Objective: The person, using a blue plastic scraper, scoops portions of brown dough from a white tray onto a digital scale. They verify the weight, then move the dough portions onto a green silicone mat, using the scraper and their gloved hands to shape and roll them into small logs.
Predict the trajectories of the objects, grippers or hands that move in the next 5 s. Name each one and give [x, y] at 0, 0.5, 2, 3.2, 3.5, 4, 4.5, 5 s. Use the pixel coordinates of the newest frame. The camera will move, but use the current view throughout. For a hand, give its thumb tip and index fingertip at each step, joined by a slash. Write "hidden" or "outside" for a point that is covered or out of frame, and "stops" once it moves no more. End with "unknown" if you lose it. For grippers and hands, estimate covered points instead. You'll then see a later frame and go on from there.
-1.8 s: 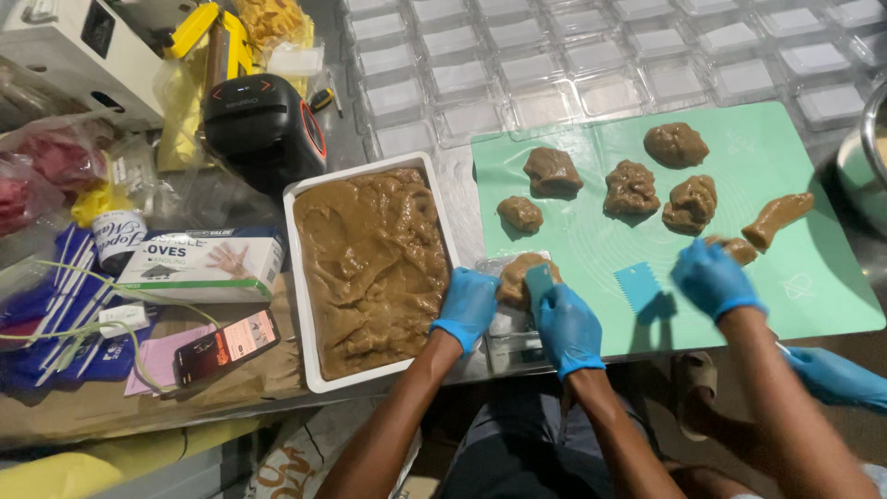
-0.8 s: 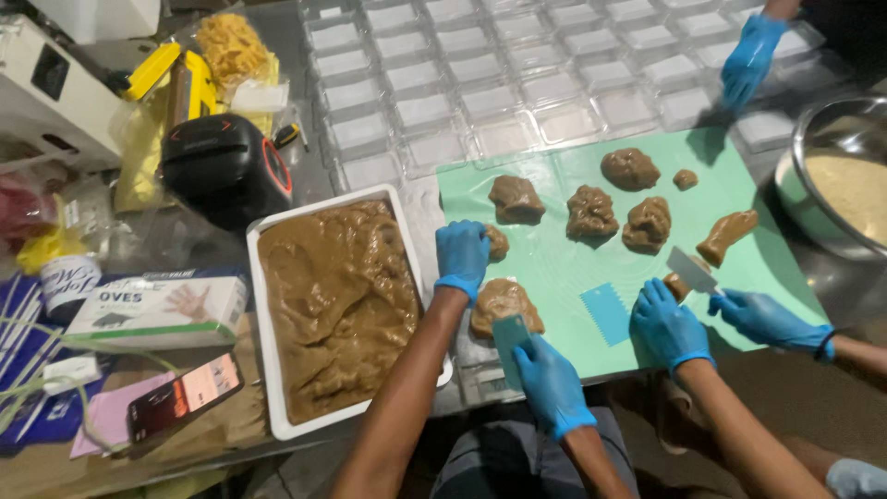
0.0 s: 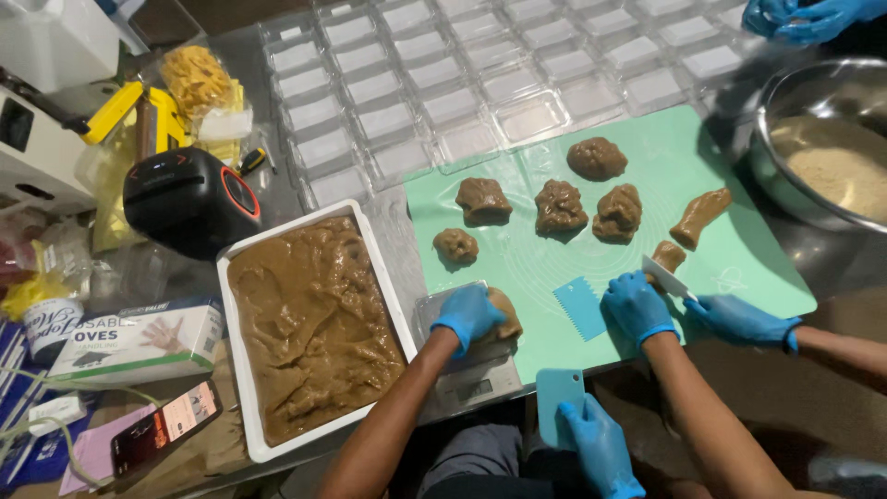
blue plastic scraper with hole: [560, 405] [576, 411] [298, 350] [278, 366] [230, 363] [319, 366] [294, 382] [175, 292]
rounded brown dough portion: [496, 315] [528, 255] stops
oblong brown dough portion: hidden hidden hidden [262, 402] [246, 415] [260, 410] [251, 409] [101, 357]
left hand: [503, 315]/[487, 297] [528, 274]/[507, 257] [208, 390]/[207, 372] [234, 385]/[221, 361] [240, 405]/[232, 396] [234, 424]/[227, 418] [215, 426]/[226, 401] [68, 402]/[62, 353]
right hand: [608, 301]/[613, 300] [584, 408]/[585, 403] [298, 363]/[310, 362] [284, 378]/[290, 377] [237, 365]/[247, 365] [326, 370]/[335, 365] [286, 398]/[287, 397] [198, 324]/[178, 328]

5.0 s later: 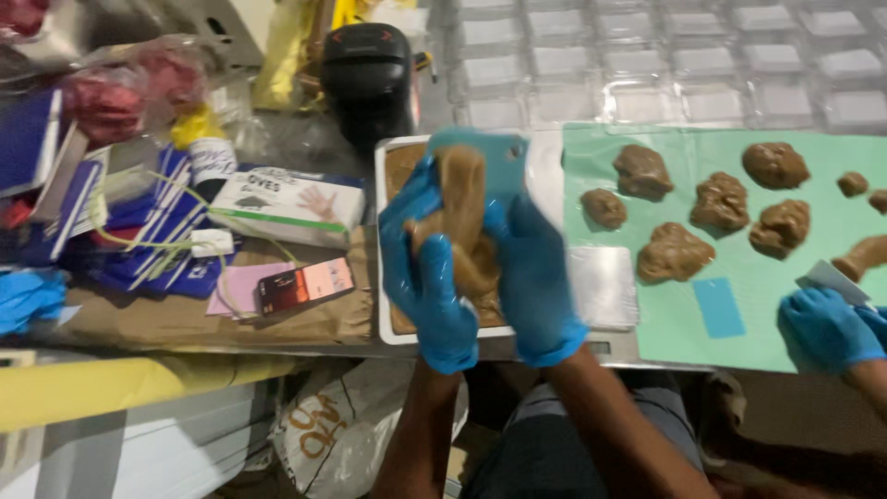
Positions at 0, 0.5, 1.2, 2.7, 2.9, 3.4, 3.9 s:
blue plastic scraper with hole: [492, 173] [655, 266] [539, 256] [572, 208] [674, 242] [673, 264] [687, 330]
oblong brown dough portion: [462, 208] [635, 276] [631, 300] [631, 300] [631, 300] [638, 276] [635, 284]
small brown dough piece: hidden hidden hidden [555, 217] [650, 245] [634, 266] hidden
left hand: [431, 237]/[427, 193] [640, 268]/[624, 251] [426, 255]/[425, 240] [555, 235]/[542, 191] [648, 259]/[639, 221] [617, 284]/[608, 258] [608, 323]/[597, 300]
right hand: [506, 210]/[474, 209] [664, 278]/[662, 281] [550, 263]/[548, 262] [580, 236]/[567, 226] [666, 258]/[659, 257] [686, 277]/[679, 266] [705, 340]/[701, 333]

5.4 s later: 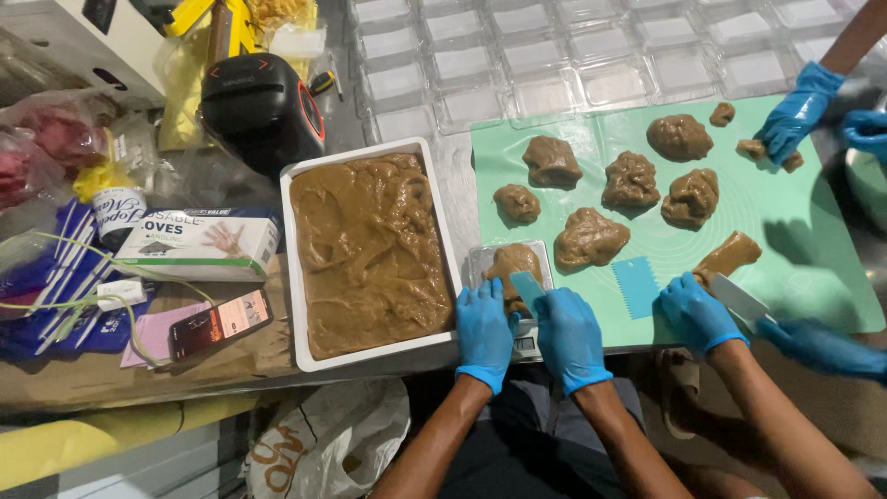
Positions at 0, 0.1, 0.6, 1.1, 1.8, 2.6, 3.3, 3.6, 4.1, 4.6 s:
blue plastic scraper with hole: [528, 291] [514, 290] [491, 275] [567, 331] [589, 331] [536, 297] [492, 249] [500, 252] [585, 334] [609, 335]
left hand: [512, 313]/[494, 279] [497, 312]/[497, 305] [497, 301]/[497, 303] [519, 196]/[518, 190] [496, 248]/[488, 216] [492, 271]/[490, 244] [484, 268]/[483, 272] [470, 218]/[465, 216] [513, 204]/[508, 198] [479, 229]/[479, 227]
right hand: [539, 308]/[542, 308] [527, 306]/[531, 303] [500, 290]/[507, 287] [576, 342]/[577, 336] [594, 335]/[596, 333] [540, 295]/[546, 300] [493, 266]/[498, 262] [507, 263]/[512, 265] [592, 336]/[594, 344] [617, 341]/[616, 340]

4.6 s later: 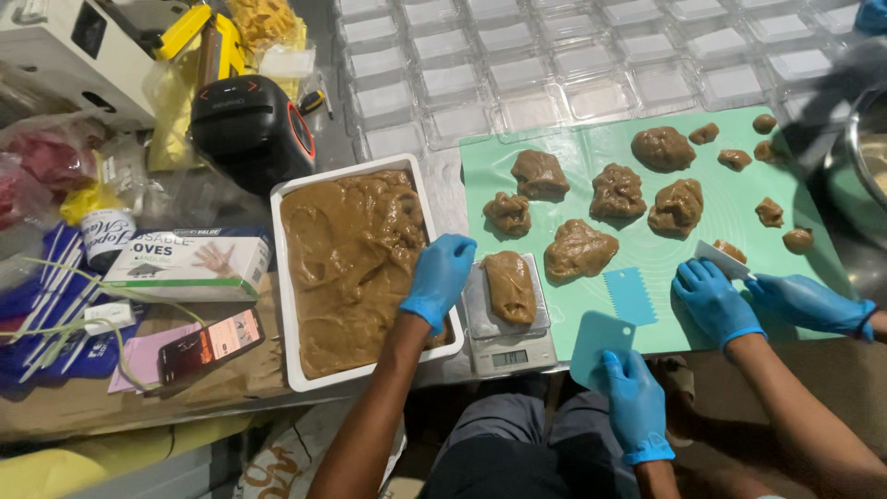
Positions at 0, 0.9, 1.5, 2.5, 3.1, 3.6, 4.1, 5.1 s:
blue plastic scraper with hole: [601, 349] [588, 345] [508, 287] [602, 335] [597, 336] [589, 333] [593, 331] [508, 201]
left hand: [469, 246]/[470, 243] [499, 296]/[496, 299] [498, 311]/[496, 305] [500, 206]/[500, 208] [496, 200]/[490, 207] [482, 275]/[487, 265] [505, 273]/[496, 254] [498, 210]/[491, 203]
right hand: [610, 355]/[609, 355] [596, 353]/[594, 352] [519, 301]/[525, 301] [607, 338]/[608, 344] [604, 334]/[606, 344] [597, 333]/[595, 334] [600, 330]/[596, 334] [511, 200]/[518, 202]

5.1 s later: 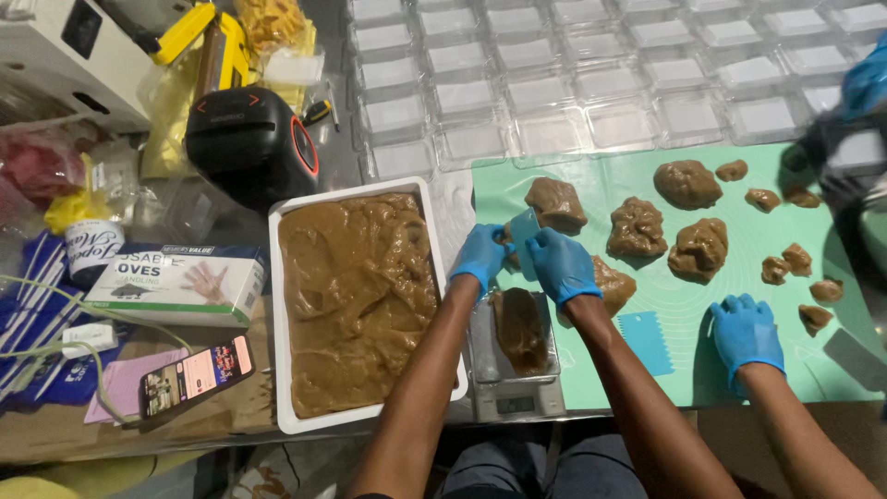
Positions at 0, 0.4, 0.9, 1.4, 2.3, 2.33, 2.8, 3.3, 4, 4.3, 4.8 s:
blue plastic scraper with hole: [525, 241] [507, 244] [505, 245] [584, 342] [686, 383] [686, 386] [692, 416] [680, 449] [609, 411] [474, 342] [358, 282]
oblong brown dough portion: [520, 328] [520, 328] [520, 328] [544, 339] [636, 356] [634, 363] [642, 371] [611, 370] stops
left hand: [512, 245]/[505, 236] [496, 255]/[496, 249] [501, 262]/[495, 264] [535, 332]/[525, 301] [619, 350]/[616, 339] [614, 354]/[608, 343] [649, 369]/[636, 342] [704, 379]/[691, 349] [375, 392]/[379, 386] [269, 354]/[250, 341] [271, 316]/[260, 297]
right hand: [530, 241]/[536, 242] [509, 243]/[517, 250] [510, 250]/[514, 247] [592, 343]/[590, 350] [698, 388]/[690, 394] [698, 389]/[691, 394] [701, 420]/[696, 419] [688, 455]/[679, 463] [619, 422]/[613, 420] [484, 357]/[480, 353] [362, 296]/[373, 289]

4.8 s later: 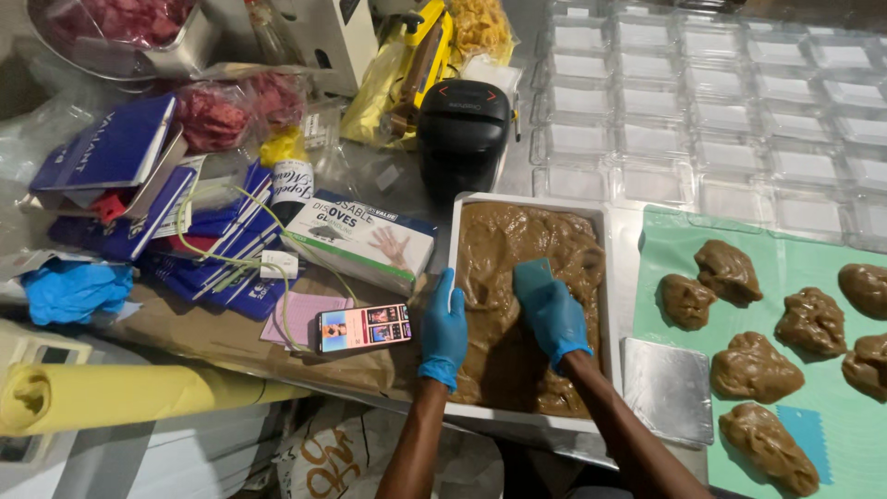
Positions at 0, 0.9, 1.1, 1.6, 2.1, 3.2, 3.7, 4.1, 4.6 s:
blue plastic scraper with hole: [532, 283] [471, 299] [547, 304] [533, 307] [483, 276] [489, 300] [534, 279] [824, 237] [794, 360]
smooth brown dough lump: hidden hidden [504, 311] [496, 307] [472, 279] [459, 308] [528, 292] [818, 273] [782, 386]
left hand: [459, 291]/[449, 270] [446, 292]/[449, 278] [464, 292]/[455, 275] [456, 291]/[451, 273] [452, 288]/[444, 274] [441, 297]/[447, 289] [528, 277]/[526, 272] [886, 280]/[870, 246] [802, 385]/[789, 338]
right hand: [535, 298]/[543, 294] [487, 319]/[484, 313] [552, 324]/[551, 320] [523, 322]/[524, 320] [485, 302]/[482, 299] [484, 323]/[486, 322] [527, 320]/[516, 292] [805, 318]/[791, 269] [793, 391]/[779, 368]

